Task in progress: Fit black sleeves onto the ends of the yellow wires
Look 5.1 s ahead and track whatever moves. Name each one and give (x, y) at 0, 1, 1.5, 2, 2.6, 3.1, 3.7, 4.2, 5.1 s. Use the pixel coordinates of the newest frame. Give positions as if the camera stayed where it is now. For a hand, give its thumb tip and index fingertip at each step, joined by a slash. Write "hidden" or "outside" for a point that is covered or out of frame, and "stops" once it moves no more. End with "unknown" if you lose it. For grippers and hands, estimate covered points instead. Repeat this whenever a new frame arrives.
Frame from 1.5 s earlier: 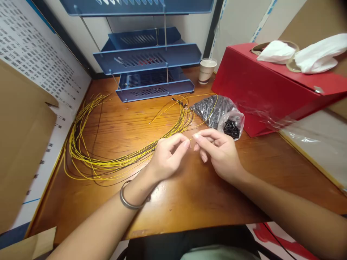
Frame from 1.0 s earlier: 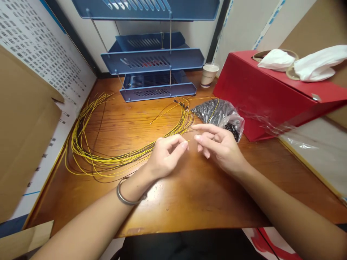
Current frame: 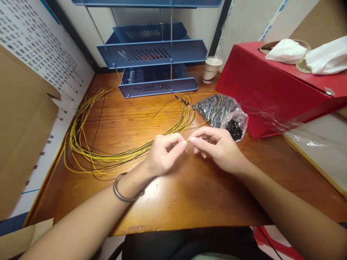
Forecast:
right hand: (189, 140)/(189, 145) (187, 136)/(188, 145) (186, 142)/(183, 136) (190, 136)/(188, 138) (188, 141)/(187, 145) (189, 141)/(187, 145) (192, 140)/(189, 142) (191, 144)/(187, 144) (190, 143)/(187, 145)

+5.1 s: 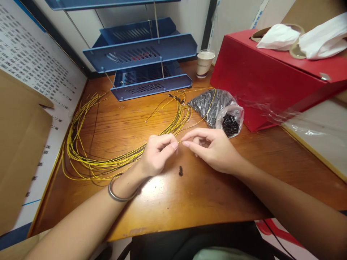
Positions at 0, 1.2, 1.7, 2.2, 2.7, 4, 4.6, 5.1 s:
small black sleeve: (181, 171) (173, 175) hidden hidden hidden (192, 132) (184, 136) (183, 137)
left hand: (179, 144)/(174, 156) (175, 137)/(173, 150) (175, 136)/(173, 149) (178, 141)/(174, 153) (182, 145)/(175, 157) (178, 139)/(175, 152) stops
right hand: (185, 142)/(182, 144) (175, 178)/(175, 180) (184, 138)/(183, 140) (183, 139)/(181, 142) (185, 138)/(187, 146) (192, 128)/(185, 131) (184, 139)/(185, 136) (184, 139)/(183, 136)

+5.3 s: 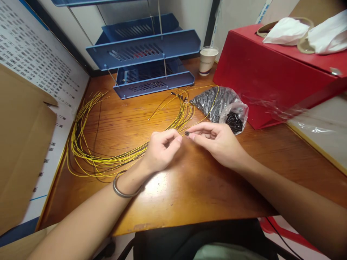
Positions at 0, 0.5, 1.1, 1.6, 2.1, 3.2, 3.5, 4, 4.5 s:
left hand: (183, 138)/(177, 149) (183, 138)/(177, 150) (183, 137)/(178, 149) (183, 140)/(177, 151) (184, 138)/(179, 147) (185, 141)/(184, 148) (186, 141)/(187, 148) (186, 137)/(185, 145) (187, 137)/(185, 143)

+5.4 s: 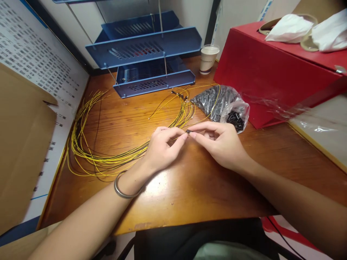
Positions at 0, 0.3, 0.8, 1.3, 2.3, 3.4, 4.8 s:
single yellow wire: (220, 87) (220, 87) (220, 88) (221, 88) (203, 104) (203, 105) (193, 119)
small black sleeve: (188, 131) (188, 133) (197, 123) (204, 116) (203, 117) (210, 111) (191, 129)
left hand: (187, 136)/(187, 141) (187, 137)/(187, 140) (190, 138)/(184, 148) (188, 137)/(183, 148) (185, 134)/(178, 157) (171, 128)/(173, 150) (187, 139)/(181, 157)
right hand: (191, 135)/(187, 133) (190, 136)/(186, 132) (192, 127)/(194, 124) (199, 117)/(201, 117) (199, 116)/(200, 118) (208, 111)/(207, 110) (186, 131)/(189, 132)

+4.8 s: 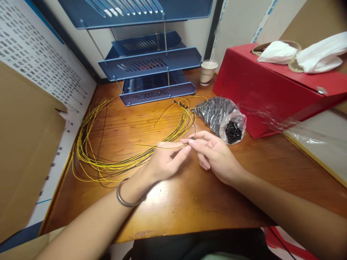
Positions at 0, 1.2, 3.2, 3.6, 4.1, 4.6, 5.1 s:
single yellow wire: (194, 129) (203, 127) (161, 132) (158, 152) (132, 158) (128, 185) (118, 185)
small black sleeve: (192, 139) (197, 135) (266, 93) (241, 102) (226, 109) (215, 114) (217, 113)
left hand: (188, 147)/(182, 165) (186, 138)/(178, 154) (83, 158)/(77, 170) (96, 139)/(91, 151) (190, 146)/(187, 144) (178, 161)/(172, 174) (161, 175)/(161, 178)
right hand: (188, 141)/(190, 140) (196, 134)/(197, 133) (268, 89)/(273, 87) (236, 105)/(236, 104) (221, 112)/(222, 112) (212, 118)/(213, 117) (214, 116)/(215, 114)

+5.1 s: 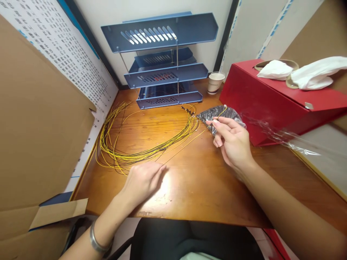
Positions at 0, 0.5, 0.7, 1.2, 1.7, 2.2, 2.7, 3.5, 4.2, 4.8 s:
single yellow wire: (130, 169) (169, 164) (155, 178) (158, 179) (155, 180) (155, 181) (154, 183) (155, 184) (156, 187) (156, 187)
small black sleeve: (215, 119) (215, 120) (204, 129) (193, 130) (191, 131) (191, 131) (190, 132) (190, 132) (188, 133) (189, 136)
left hand: (164, 167)/(164, 172) (173, 157)/(167, 152) (195, 137)/(193, 142) (197, 135)/(194, 144) (193, 139)/(193, 148) (194, 138)/(193, 149) (191, 142)/(192, 149) (192, 141)/(191, 150) (187, 133)/(186, 135) (188, 134)/(186, 136)
right hand: (211, 121)/(214, 121) (214, 121)/(215, 121) (202, 128)/(202, 128) (191, 131)/(189, 129) (189, 132)/(187, 130) (188, 133)/(187, 131) (188, 134)/(187, 132) (190, 132)/(189, 132) (188, 135)/(187, 133) (189, 134)/(188, 135)

